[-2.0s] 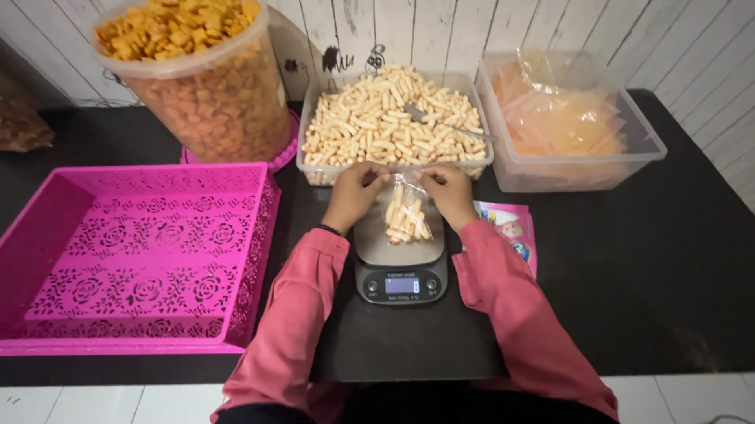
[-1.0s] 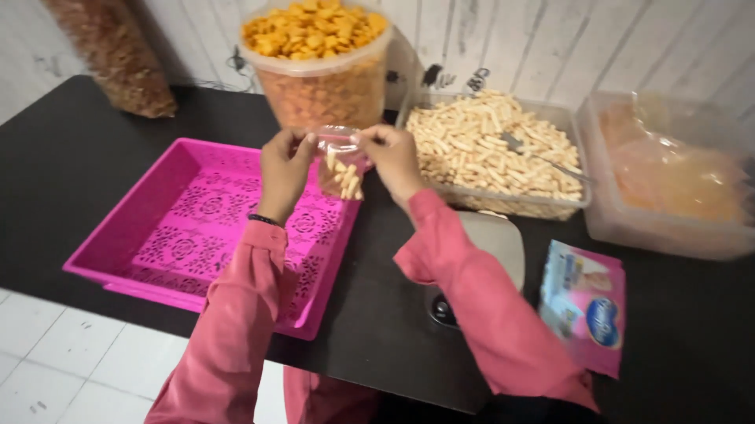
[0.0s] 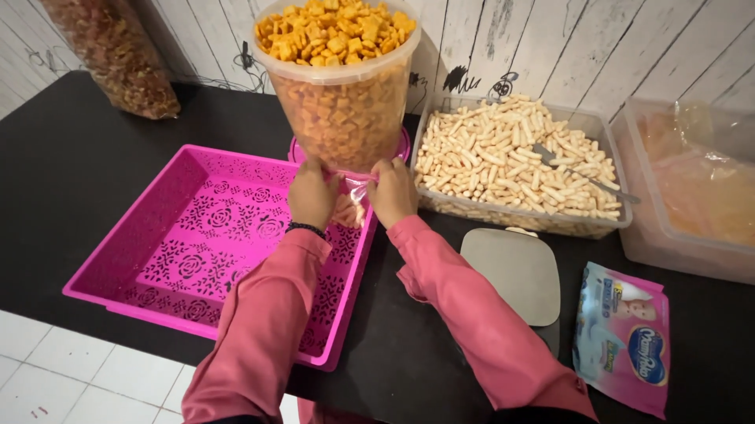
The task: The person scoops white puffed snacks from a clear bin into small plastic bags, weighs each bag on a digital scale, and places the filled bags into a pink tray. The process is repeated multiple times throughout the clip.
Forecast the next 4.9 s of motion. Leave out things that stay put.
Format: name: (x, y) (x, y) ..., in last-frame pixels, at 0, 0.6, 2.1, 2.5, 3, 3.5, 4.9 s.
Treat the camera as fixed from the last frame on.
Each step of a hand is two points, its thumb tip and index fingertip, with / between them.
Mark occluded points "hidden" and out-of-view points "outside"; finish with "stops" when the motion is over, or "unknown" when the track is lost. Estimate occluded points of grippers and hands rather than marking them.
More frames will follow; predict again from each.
small clear zip bag for puffed snacks: hidden hidden hidden hidden (730, 180) (696, 157) (538, 127)
left hand: (339, 178)/(326, 172) (400, 155)/(382, 147) (670, 165)/(669, 155) (666, 166)/(667, 160) (703, 150)/(700, 150) (662, 134)/(660, 132) (520, 156)/(516, 152)
right hand: (371, 184)/(375, 177) (439, 156)/(439, 148) (706, 202)/(717, 197) (744, 197)/(734, 197) outside (753, 163)/(750, 152) (522, 147)/(533, 133)

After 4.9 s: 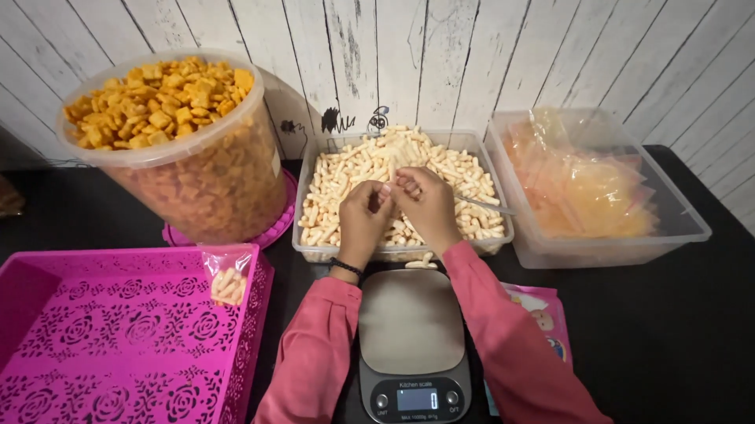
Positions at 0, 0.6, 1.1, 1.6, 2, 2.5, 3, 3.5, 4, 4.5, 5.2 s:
small clear zip bag for puffed snacks: (399, 167) (398, 174) (398, 183) (393, 186) (343, 186) (339, 178) (348, 181) (352, 184) (363, 187) (360, 185) (360, 179)
metal spoon: (470, 200) (470, 200) (470, 200) (470, 200) (455, 194) (449, 180) (437, 174) (431, 161) (412, 167) (386, 158) (455, 185)
left hand: (391, 198)/(386, 194) (385, 192)/(380, 191) (407, 204)/(395, 153) (412, 202)/(386, 154) (369, 179)/(320, 136) (371, 187)/(321, 142) (373, 196)/(337, 154) (378, 201)/(341, 155) (380, 209)/(361, 164) (386, 199)/(355, 158) (394, 195)/(354, 162)
right hand: (388, 190)/(395, 175) (414, 183)/(408, 175) (409, 172)/(396, 164) (411, 170)/(403, 157) (494, 214)/(498, 203) (484, 190)/(482, 189) (466, 160)/(455, 167) (480, 141)/(466, 154) (443, 130)/(435, 150) (402, 126)/(397, 144) (480, 166)/(466, 183)

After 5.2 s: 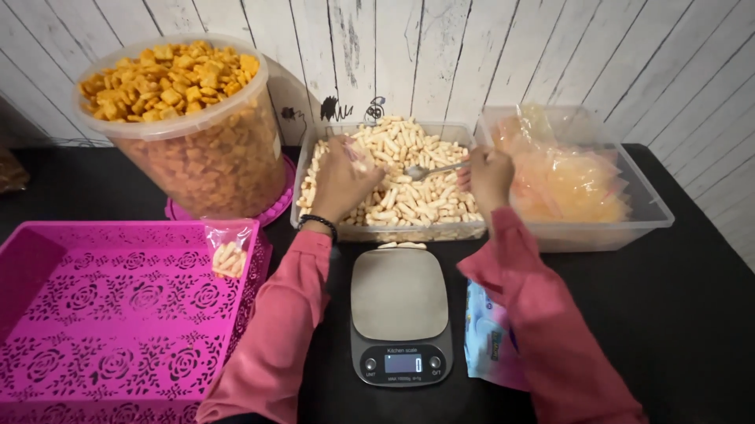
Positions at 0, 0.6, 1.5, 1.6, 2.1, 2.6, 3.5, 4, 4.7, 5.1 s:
small clear zip bag for puffed snacks: (359, 160) (381, 163) (367, 169) (357, 169) (358, 172) (376, 169) (368, 155) (344, 144) (363, 157) (373, 161)
metal spoon: (446, 168) (439, 159) (467, 154) (472, 167) (442, 168) (445, 147) (427, 126) (456, 172) (446, 145) (419, 137)
left hand: (390, 176)/(354, 145) (402, 176)/(373, 143) (390, 179)/(362, 151) (382, 180)/(352, 152) (378, 184)/(349, 155) (393, 183)/(369, 153) (391, 164)/(363, 146) (353, 133)/(339, 121) (383, 168)/(360, 141) (394, 173)/(367, 146)
right hand: (470, 152)/(457, 169) (482, 153)/(471, 156) (501, 130)/(489, 146) (505, 138)/(498, 158) (479, 162)/(468, 167) (490, 133)/(478, 140) (485, 113)/(471, 116) (486, 160)/(476, 168) (491, 131)/(475, 142) (461, 112)/(451, 126)

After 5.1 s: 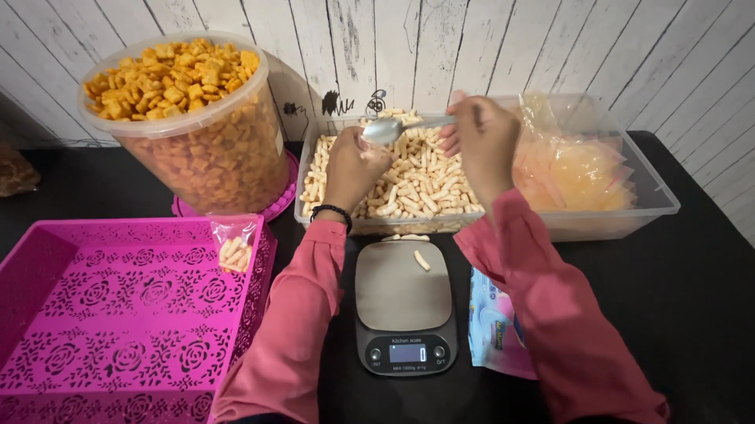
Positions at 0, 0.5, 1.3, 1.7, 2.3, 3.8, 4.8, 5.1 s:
small clear zip bag for puffed snacks: (373, 152) (346, 149) (359, 186) (355, 195) (374, 194) (402, 264) stops
metal spoon: (416, 124) (442, 170) stops
left hand: (394, 163)/(367, 137) (377, 150)/(343, 129) (386, 186)/(346, 160) (378, 195)/(341, 172) (399, 200)/(356, 166) (387, 244)/(383, 238) (327, 251)/(326, 248) (326, 255)/(326, 251)
right hand: (461, 100)/(451, 114) (458, 176)/(465, 181) (414, 260)/(423, 256) (422, 253)/(427, 251) (387, 200)/(387, 184) (404, 243)/(405, 225) (452, 252)/(455, 263) (456, 258)/(459, 269)

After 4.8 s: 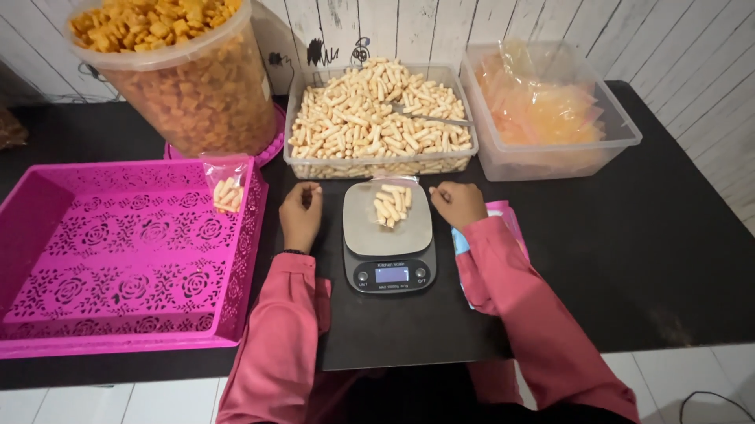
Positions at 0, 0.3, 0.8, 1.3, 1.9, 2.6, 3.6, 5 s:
small clear zip bag for puffed snacks: (393, 203) (393, 203) (393, 203) (394, 199) (392, 173) (382, 149) (219, 194) hidden
left hand: (318, 189)/(317, 187) (316, 192)/(316, 190) (318, 193)/(318, 190) (358, 178)/(350, 168) (386, 142)/(386, 138) (360, 117)/(367, 114) (187, 171)/(192, 167) (256, 121)/(247, 111)
right hand: (436, 189)/(439, 200) (439, 194)/(442, 205) (440, 187)/(440, 199) (418, 173)/(416, 172) (395, 148)/(397, 139) (400, 117)/(395, 115) (232, 182)/(229, 179) (315, 126)/(316, 120)

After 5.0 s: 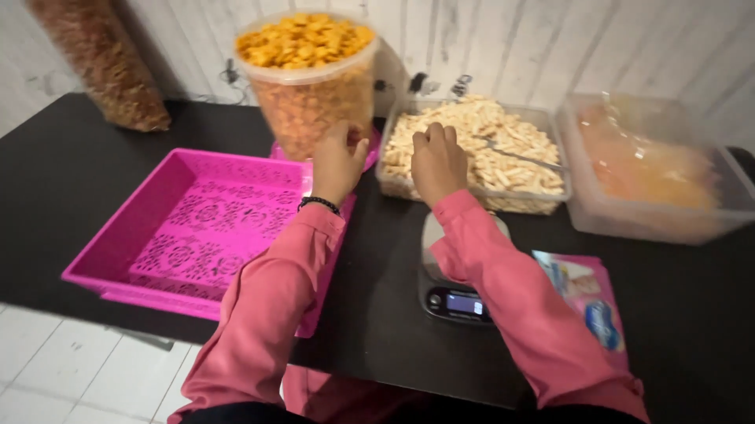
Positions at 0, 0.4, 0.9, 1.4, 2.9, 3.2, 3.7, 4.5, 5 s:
empty clear zip bag: hidden hidden hidden hidden (693, 142) (688, 142) (675, 145) (691, 134) (670, 142)
left hand: (367, 141)/(361, 132) (490, 151)/(491, 140) (600, 167)/(601, 157) (629, 157)/(629, 139) (631, 151)/(629, 118) (654, 141)/(657, 113) (655, 140)/(651, 137) (665, 142)/(677, 122) (657, 128)/(652, 123)
right hand: (419, 154)/(421, 148) (574, 162)/(582, 154) (702, 186)/(707, 181) (686, 154)/(703, 155) (734, 147)/(736, 139) (724, 145)/(722, 141) (705, 145)/(709, 140) (720, 142)/(718, 142) (697, 133)/(700, 137)

